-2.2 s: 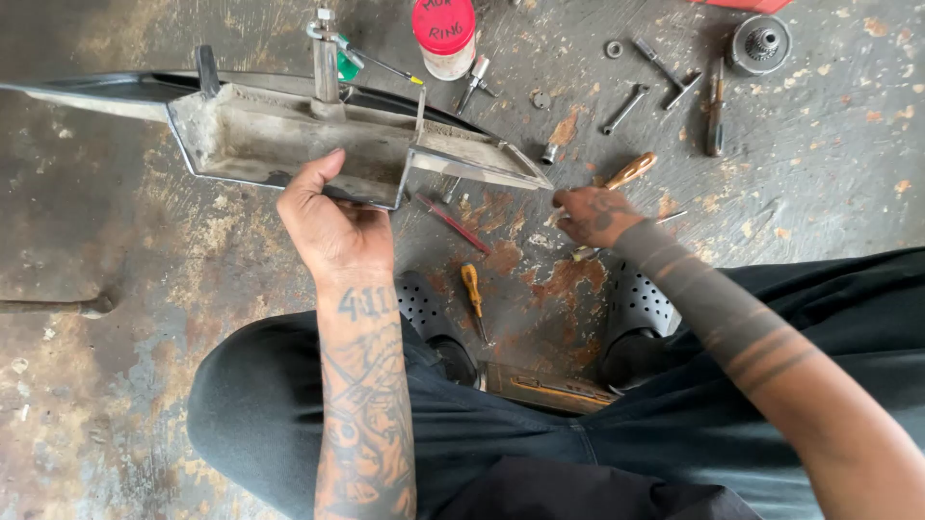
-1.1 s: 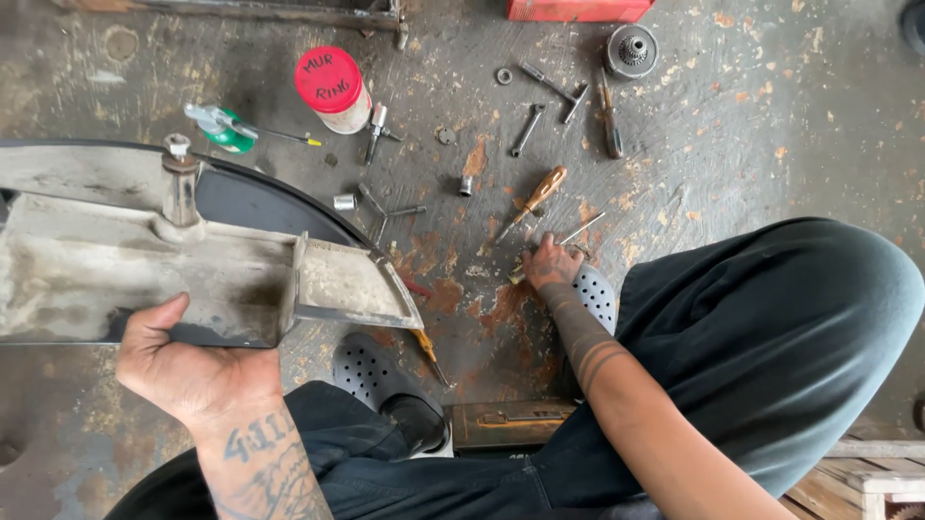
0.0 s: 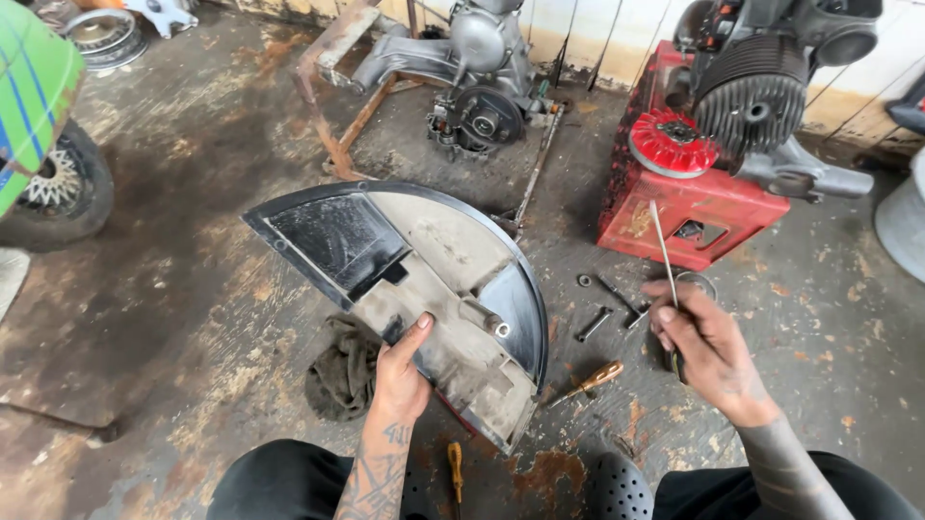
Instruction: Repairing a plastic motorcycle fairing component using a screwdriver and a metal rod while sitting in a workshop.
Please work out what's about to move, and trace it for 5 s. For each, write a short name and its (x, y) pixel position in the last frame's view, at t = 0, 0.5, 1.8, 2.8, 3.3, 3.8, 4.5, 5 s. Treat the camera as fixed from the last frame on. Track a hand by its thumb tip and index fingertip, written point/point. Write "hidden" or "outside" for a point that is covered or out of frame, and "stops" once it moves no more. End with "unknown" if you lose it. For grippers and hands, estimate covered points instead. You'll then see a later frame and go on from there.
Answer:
black and grey plastic fairing panel: (426, 296) (351, 239) (463, 292) (506, 317) (508, 318) (504, 318) (497, 318) (513, 319)
long screwdriver with black and yellow handle: (671, 286) (583, 268) (628, 308) (651, 313) (660, 318) (669, 327) (687, 330) (678, 332)
left hand: (419, 331)/(419, 319) (375, 272)/(370, 269) (457, 326)/(458, 303) (483, 342)/(485, 327) (482, 346)/(486, 333) (478, 350)/(483, 332) (476, 349)/(478, 339) (499, 330)/(488, 345)
right hand: (667, 313)/(643, 292) (595, 294)/(591, 292) (649, 356)/(609, 303) (629, 355)/(589, 312) (627, 354)/(592, 313) (618, 360)/(575, 319) (615, 364)/(576, 322) (611, 346)/(576, 324)

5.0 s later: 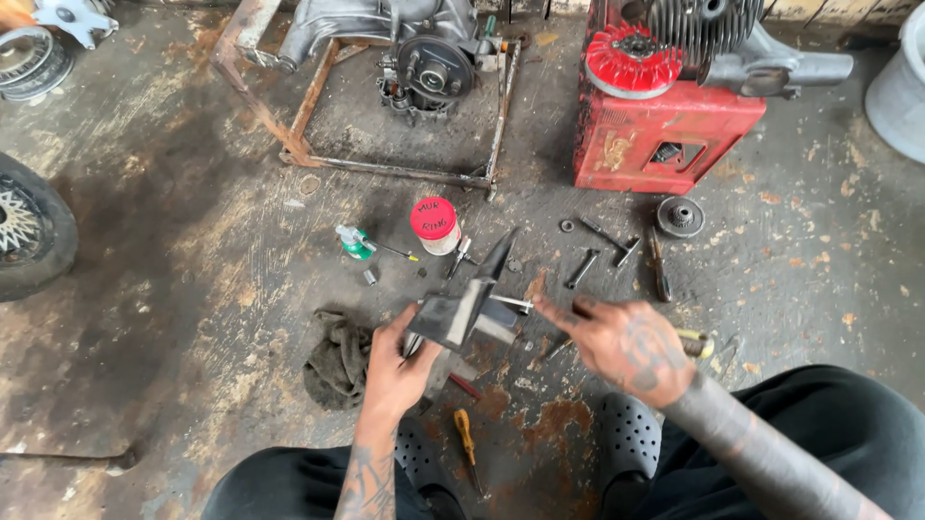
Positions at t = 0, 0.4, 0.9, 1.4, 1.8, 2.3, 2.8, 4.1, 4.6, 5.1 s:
long screwdriver with black and yellow handle: (585, 318) (587, 310) (586, 311) (589, 322) (591, 320) (596, 307) (595, 300) (590, 311) (595, 333) (595, 333)
left hand: (452, 321)/(444, 338) (435, 316)/(448, 329) (444, 341)/(444, 330) (442, 340)/(443, 327) (442, 340)/(446, 322) (444, 334)/(444, 321) (438, 331)/(435, 334) (435, 337)/(428, 338) (433, 340)/(434, 334) (438, 334)/(438, 335)
right hand: (574, 314)/(537, 298) (577, 310)/(542, 292) (585, 319)/(539, 287) (582, 331)/(542, 300) (580, 325)/(541, 296) (587, 313)/(550, 277) (586, 310)/(552, 271) (585, 322)/(544, 283) (578, 343)/(536, 309) (578, 334)/(540, 302)

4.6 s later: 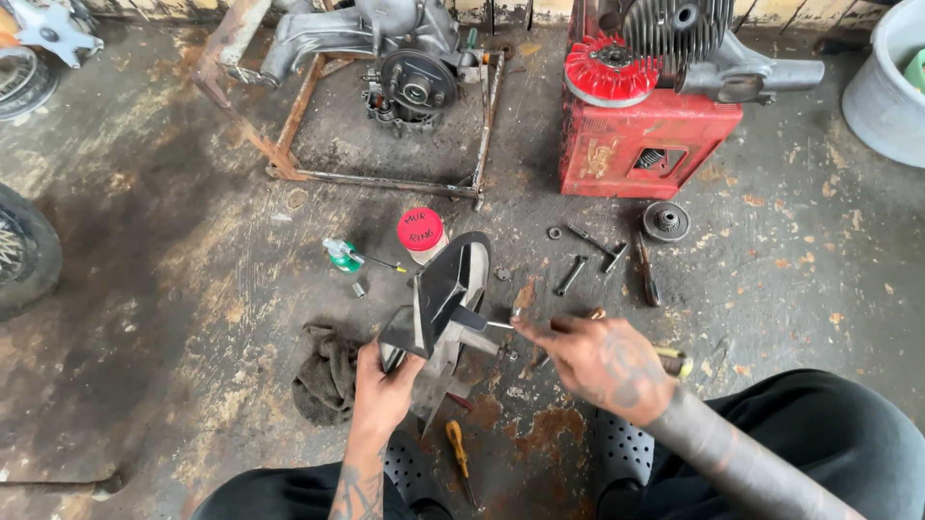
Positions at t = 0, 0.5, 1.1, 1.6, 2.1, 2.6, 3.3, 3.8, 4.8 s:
black and grey plastic fairing panel: (442, 312) (440, 312) (447, 319) (442, 317) (439, 311) (442, 316) (444, 315) (444, 319) (454, 340)
long screwdriver with black and yellow handle: (578, 341) (578, 341) (576, 335) (575, 319) (576, 334) (578, 349) (578, 313) (578, 339) (581, 334)
right hand: (562, 352)/(519, 320) (562, 343)/(522, 313) (569, 341)/(525, 306) (570, 330)/(531, 294) (564, 341)/(522, 311) (559, 354)/(519, 320) (572, 329)/(538, 291) (569, 341)/(530, 315) (577, 344)/(532, 310)

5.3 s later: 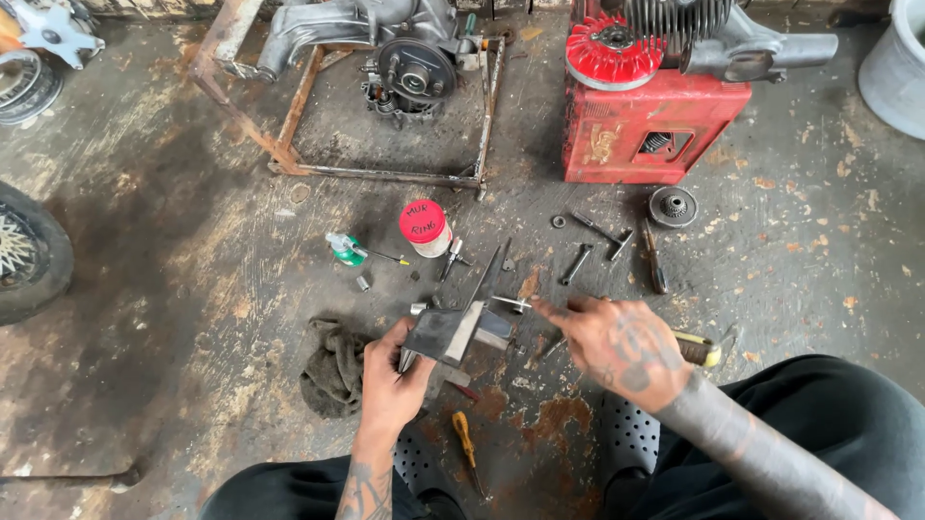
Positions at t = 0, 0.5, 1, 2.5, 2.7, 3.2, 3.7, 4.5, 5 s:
black and grey plastic fairing panel: (457, 326) (443, 321) (453, 333) (463, 333) (473, 337) (502, 261) (463, 278) (390, 264) (394, 265)
long screwdriver with black and yellow handle: (585, 321) (583, 331) (558, 281) (568, 273) (561, 295) (597, 270) (539, 336) (565, 311) (740, 277)
left hand: (437, 350)/(433, 336) (427, 350)/(402, 318) (437, 360)/(442, 335) (440, 335)/(446, 319) (430, 313)/(443, 308) (499, 369)/(495, 351) (471, 336)/(480, 315) (355, 333)/(362, 319) (339, 331)/(347, 311)
right hand: (580, 337)/(538, 298) (571, 324)/(535, 315) (541, 300)/(525, 283) (547, 289)/(556, 294) (543, 291)/(556, 306) (586, 246)/(585, 257) (523, 323)/(524, 332) (559, 312)/(536, 301) (715, 271)/(703, 287)

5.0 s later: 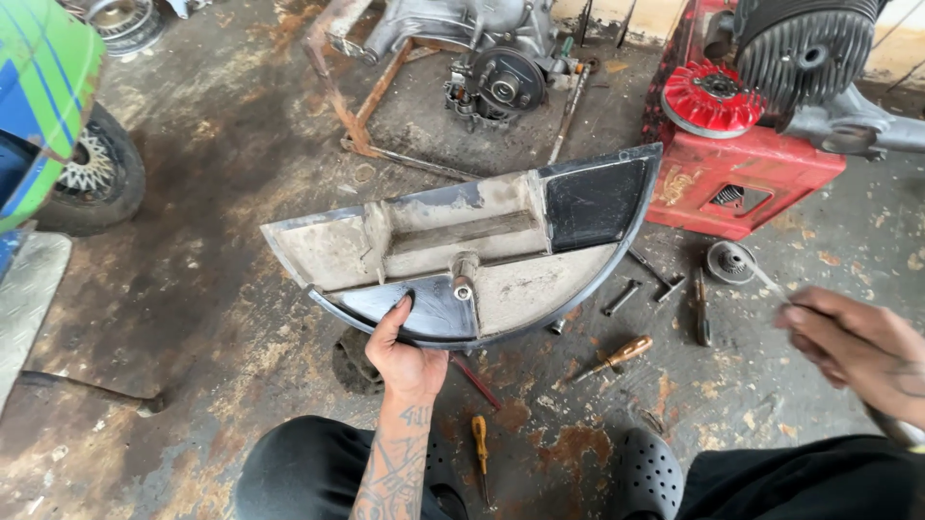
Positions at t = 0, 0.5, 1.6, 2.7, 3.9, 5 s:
black and grey plastic fairing panel: (465, 253) (459, 239) (441, 258) (429, 273) (434, 281) (431, 273)
long screwdriver with black and yellow handle: (817, 329) (834, 350) (584, 330) (565, 348) (574, 346) (557, 336)
left hand: (403, 306)/(413, 289) (397, 303)/(405, 285) (440, 311)/(439, 298) (445, 321)/(445, 319) (442, 321)/(430, 310) (436, 320)/(429, 304)
right hand: (790, 318)/(772, 333) (815, 349)/(804, 365) (592, 348)/(566, 311) (576, 356)/(554, 311) stops

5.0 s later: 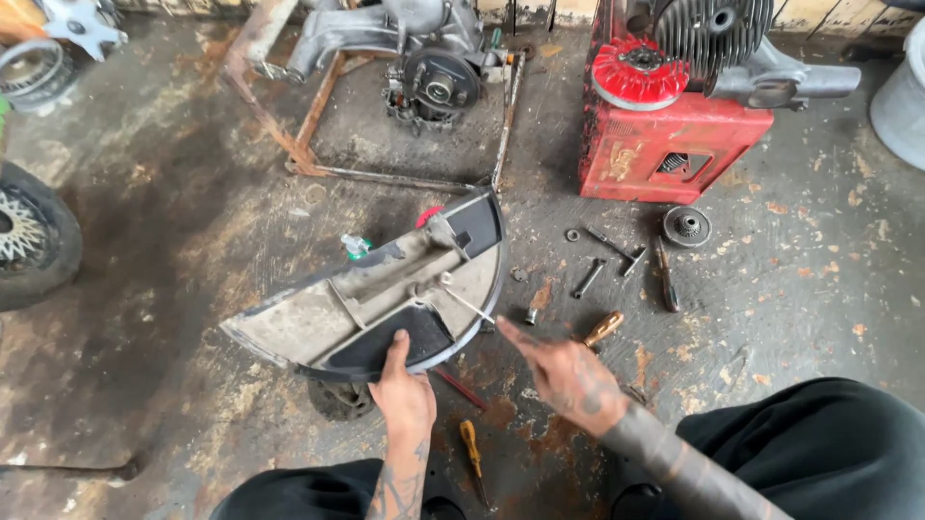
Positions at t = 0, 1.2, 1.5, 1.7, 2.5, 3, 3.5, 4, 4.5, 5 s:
black and grey plastic fairing panel: (387, 296) (383, 299) (384, 298) (378, 302) (373, 296) (372, 295) (388, 299) (418, 295) stops
long screwdriver with black and yellow handle: (520, 339) (548, 313) (544, 327) (547, 319) (545, 321) (546, 327) (544, 344) (542, 364) (530, 365) (553, 345)
left hand: (399, 343)/(390, 328) (414, 367)/(406, 338) (411, 359)/(405, 337) (400, 355)/(395, 340) (403, 361)/(403, 343) (393, 341)/(401, 345) (409, 339)/(407, 336) (427, 343)/(419, 329) (426, 343)/(428, 340) (422, 333)/(430, 340)
right hand: (541, 353)/(507, 314) (558, 346)/(527, 298) (554, 347)/(527, 304) (553, 345)/(528, 305) (563, 361)/(524, 311) (559, 359)/(521, 318) (557, 363)/(520, 331) (558, 375)/(516, 340) (555, 367)/(515, 339) (565, 354)/(546, 333)

